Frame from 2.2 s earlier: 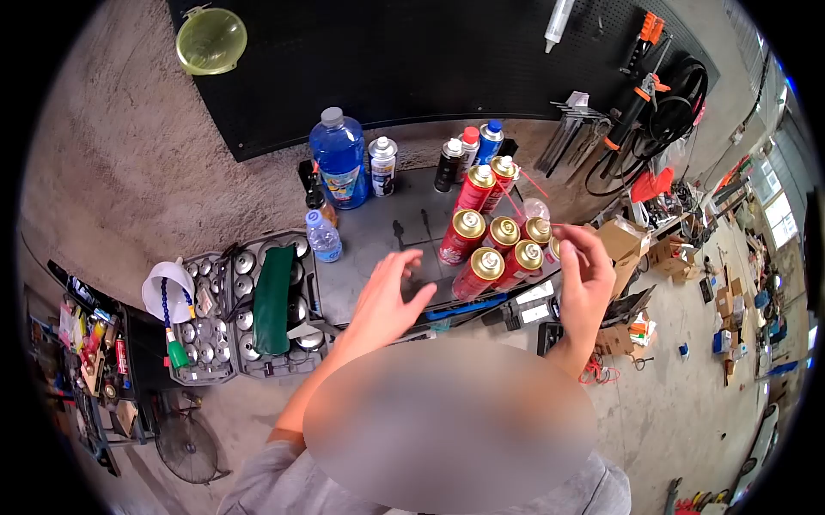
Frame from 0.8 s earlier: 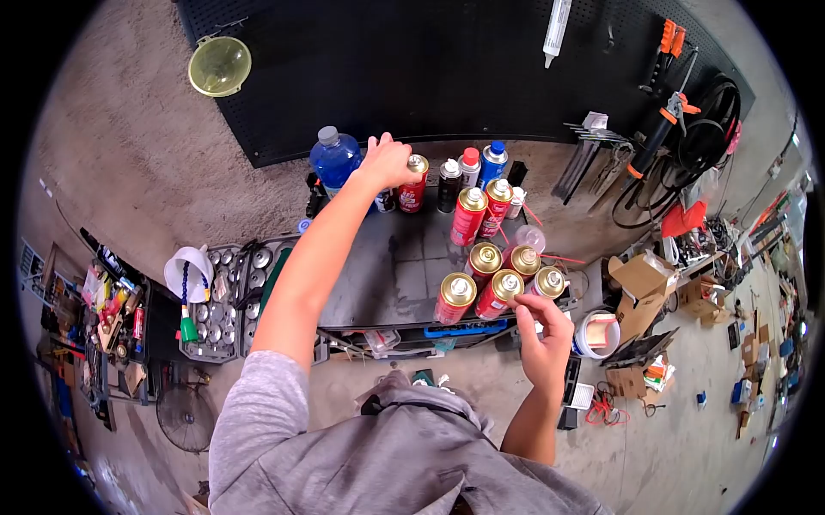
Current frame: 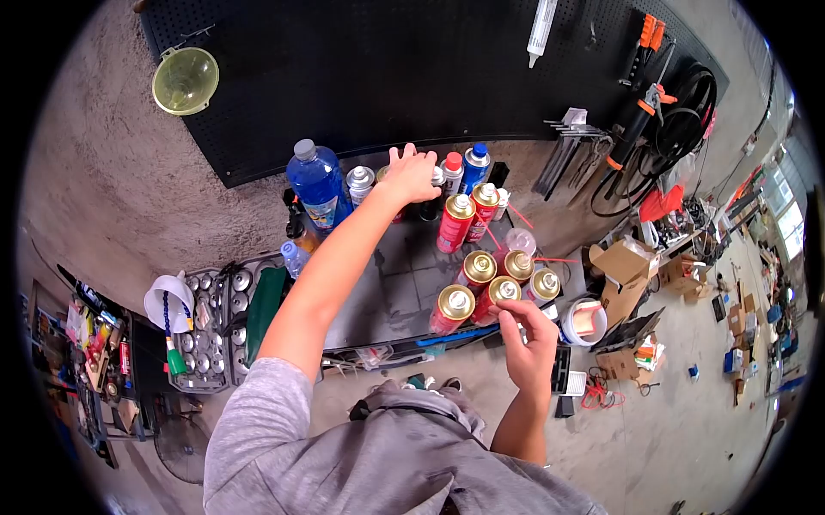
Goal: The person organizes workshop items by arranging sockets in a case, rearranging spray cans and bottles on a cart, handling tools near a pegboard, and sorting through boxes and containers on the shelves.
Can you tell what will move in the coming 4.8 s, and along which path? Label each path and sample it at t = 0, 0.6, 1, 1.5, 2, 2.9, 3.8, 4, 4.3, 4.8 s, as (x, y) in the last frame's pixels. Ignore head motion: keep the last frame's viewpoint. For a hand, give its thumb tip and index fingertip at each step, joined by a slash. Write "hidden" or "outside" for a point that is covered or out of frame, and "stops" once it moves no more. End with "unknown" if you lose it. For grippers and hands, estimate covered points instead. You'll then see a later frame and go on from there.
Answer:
black spray can: (433, 193) (426, 193) (423, 184) (422, 185) (427, 176) stops
silver bottle with red cap: (451, 174) (451, 174) (451, 174) (451, 174) (452, 175) (453, 173) (457, 171) (467, 168) (482, 170) (479, 166)
blue can with blue cap: (474, 166) (474, 166) (474, 166) (474, 166) (474, 166) (474, 166) (480, 168) (494, 167) (502, 171) (500, 166)
left hand: (435, 193)/(429, 161) (437, 182)/(411, 162) (422, 181)/(415, 158) (415, 181)/(423, 159) (451, 183)/(450, 153) (453, 180)/(453, 145) (456, 178)/(452, 154) (467, 174)/(461, 154) (481, 174)/(477, 152) (490, 150)/(480, 123)
right hand: (500, 313)/(500, 302) (532, 297)/(528, 286) (532, 302)/(530, 291) (521, 305)/(521, 291) (523, 300)/(521, 287) (585, 281)/(584, 270) (481, 171)/(478, 147) (496, 167)/(495, 144) (504, 172)/(500, 148) (561, 159)/(559, 143)

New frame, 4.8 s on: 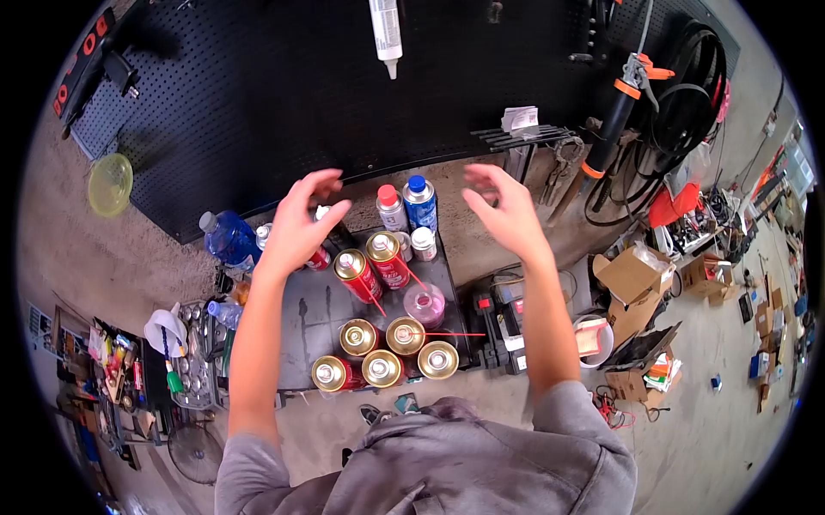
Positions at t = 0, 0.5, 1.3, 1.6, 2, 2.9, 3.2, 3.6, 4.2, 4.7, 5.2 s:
red spray can with straw: (357, 276) (356, 275) (325, 261) (332, 256) (323, 257) stops
red spray can with straw: (388, 259) (388, 259) (364, 247) stops
dark red can without nozzle: (358, 339) (358, 339) (358, 339) (358, 339) (358, 339) (346, 319) (299, 287) (301, 278) (311, 282) (305, 287) (296, 288)
dark red spray can with straw: (405, 336) (405, 336) (405, 336) (405, 336) (405, 336) (403, 336) (399, 329) (364, 306) (377, 311) (375, 313) (366, 321)
left hand: (345, 208)/(337, 174) (359, 294)/(338, 252) (334, 274)/(306, 242) (340, 268)/(313, 239) (317, 313)/(302, 273) (337, 333)/(337, 285) (293, 286)/(280, 246) (300, 275)/(280, 241) (294, 284)/(307, 237) (305, 278)/(284, 266) (291, 285)/(286, 256)
right hand: (465, 194)/(468, 169) (411, 258)/(406, 223) (362, 258)/(365, 218) (364, 256)/(364, 215) (404, 262)/(401, 231) (411, 359)/(395, 321) (404, 351)/(391, 313) (366, 316)/(365, 273) (373, 318)/(385, 279) (368, 321)/(384, 283) (359, 332)/(371, 292)

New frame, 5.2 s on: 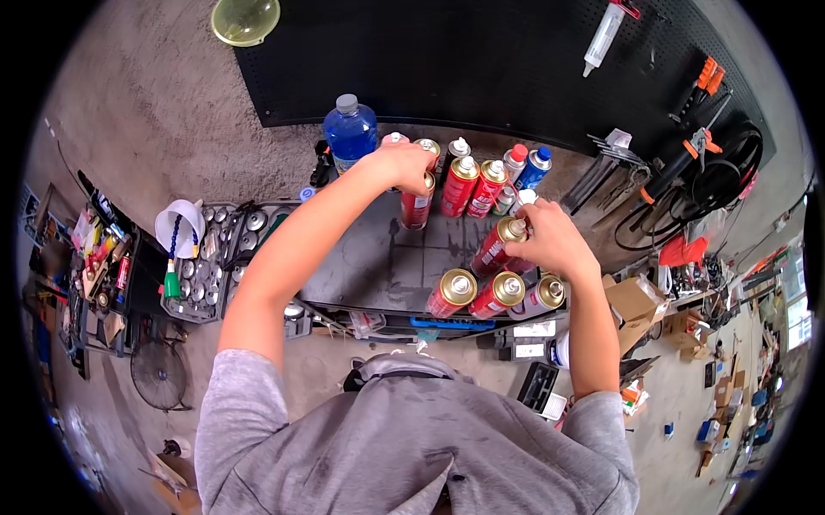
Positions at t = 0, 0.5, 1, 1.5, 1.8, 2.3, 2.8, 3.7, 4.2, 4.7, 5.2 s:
dark red can without nozzle: (416, 201) (408, 204) (408, 203) (434, 221) (462, 239) (462, 232) (466, 225) (464, 224) (467, 225) (468, 215) (482, 216)
dark red spray can with straw: (500, 245) (491, 249) (494, 255) (500, 249) (501, 245) (503, 235) (504, 229) (501, 224) (497, 216) (502, 215) (510, 217)
left hand: (425, 194)/(419, 168) (425, 189)/(401, 170) (409, 200)/(407, 172) (440, 215)/(428, 185) (463, 237)/(457, 203) (468, 229)/(458, 199) (474, 222)/(463, 192) (478, 180)/(490, 177) (464, 230)/(465, 190) (468, 221)/(465, 184) (455, 313)/(465, 258)
right hand: (511, 247)/(523, 218) (502, 252)/(515, 223) (502, 260)/(519, 236) (517, 247)/(526, 228) (512, 247)/(523, 224) (506, 237)/(525, 210) (507, 232)/(525, 204) (503, 225)/(519, 202) (499, 213)/(517, 197) (525, 219)/(534, 200) (525, 310)/(528, 272)

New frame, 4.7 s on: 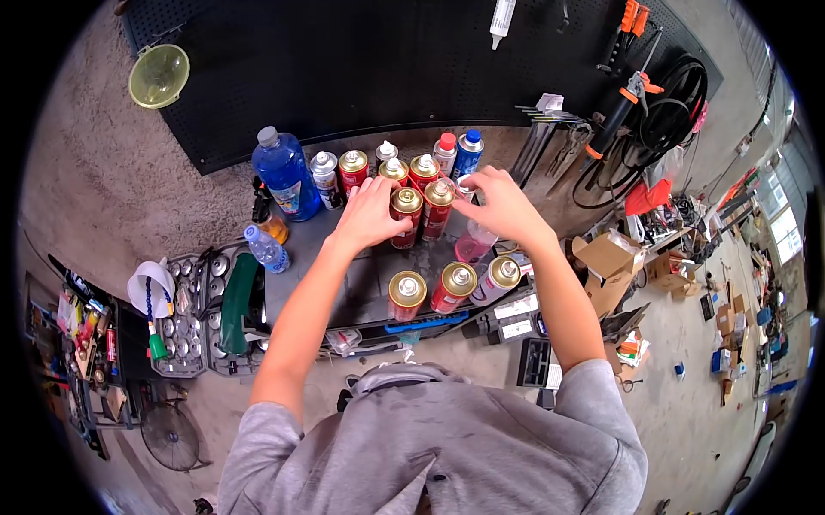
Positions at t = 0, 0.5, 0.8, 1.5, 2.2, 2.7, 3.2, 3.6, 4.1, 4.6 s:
red spray can with gold top: (406, 295) (405, 295) (402, 295) (416, 246) (415, 250) (409, 259) (410, 260) (401, 258) (359, 206) (366, 199)
red spray can with gold top: (454, 287) (454, 286) (453, 286) (450, 240) (447, 254) (450, 260) stops
left hand: (405, 222)/(395, 186) (408, 315)/(404, 260) (411, 312)/(400, 272) (423, 253)/(406, 217) (421, 260)/(414, 221) (408, 270)/(418, 230) (413, 270)/(412, 234) (399, 267)/(393, 230) (359, 202)/(354, 171) (365, 195)/(363, 166)
right hand: (459, 207)/(465, 185) (478, 297)/(472, 259) (469, 298)/(464, 261) (456, 246)/(459, 214) (451, 253)/(458, 218) (457, 273)/(457, 231) (457, 268)/(457, 232) (461, 274)/(461, 239) (459, 270)/(457, 235) (457, 270)/(456, 235)

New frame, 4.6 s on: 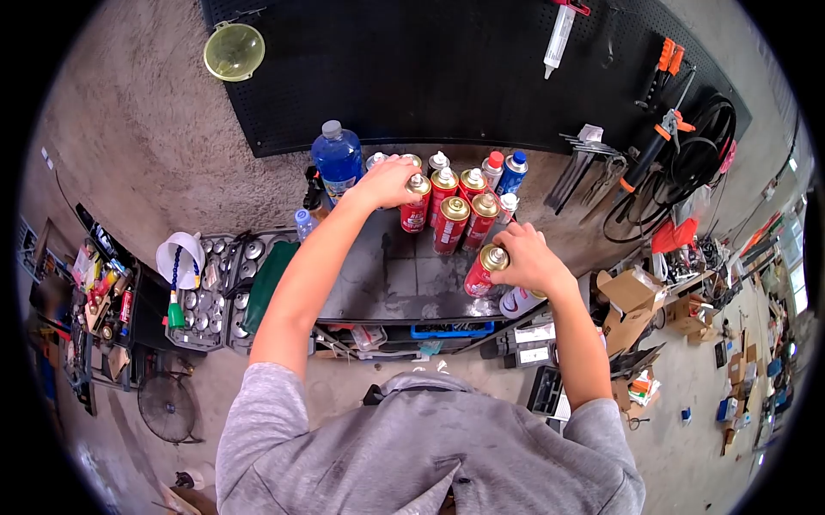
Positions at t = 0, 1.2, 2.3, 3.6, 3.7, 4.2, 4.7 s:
red spray can with gold top: (486, 270) (386, 200) stops
white spray can with gold top: (520, 300) (520, 300) (526, 292) (482, 289) (469, 292) (383, 245) (359, 204)
left hand: (417, 197)/(418, 171) (381, 230)/(376, 216) (517, 311)/(519, 275) (481, 319)/(466, 277) (470, 320)/(453, 278) (397, 269)/(369, 242) (373, 219)/(344, 201)
right hand: (496, 276)/(497, 244) (390, 198)/(392, 176) (528, 300)/(551, 273) (489, 284)/(502, 257) (477, 291)/(491, 257) (417, 272)/(427, 225) (443, 320)/(450, 299)

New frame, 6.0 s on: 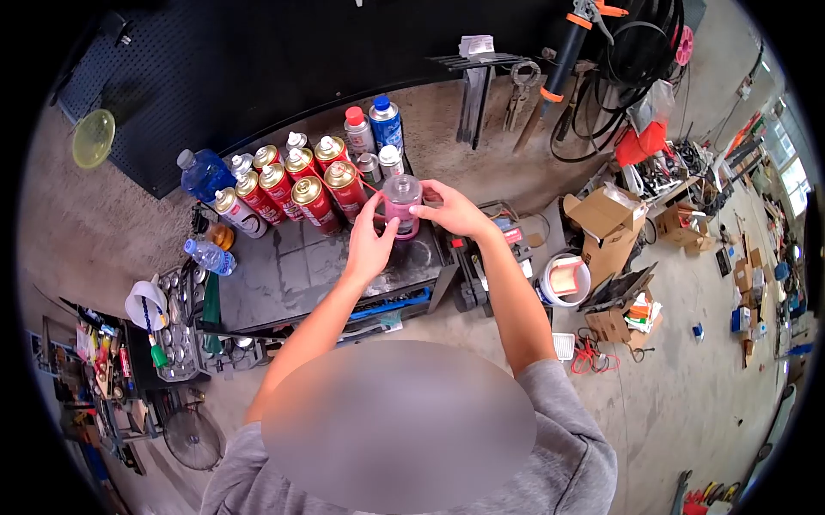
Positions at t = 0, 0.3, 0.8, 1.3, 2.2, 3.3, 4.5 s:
pink bottle with clear cap: (402, 207) (399, 203) (381, 180) stops
small clear plastic container: (301, 332) (301, 332) (301, 332) (301, 332) (301, 332) (301, 332) (319, 318)
left hand: (396, 220)/(381, 191) (393, 217)/(375, 190) (386, 249)/(372, 216) (282, 266)/(271, 253) (248, 353)/(256, 347) (308, 351)/(291, 340) (304, 333)/(282, 323)
right hand: (410, 212)/(412, 188) (398, 215)/(411, 181) (382, 192)/(393, 159) (382, 196)/(388, 162) (358, 334)/(376, 313) (345, 368)/(348, 352) (330, 335)/(328, 319)

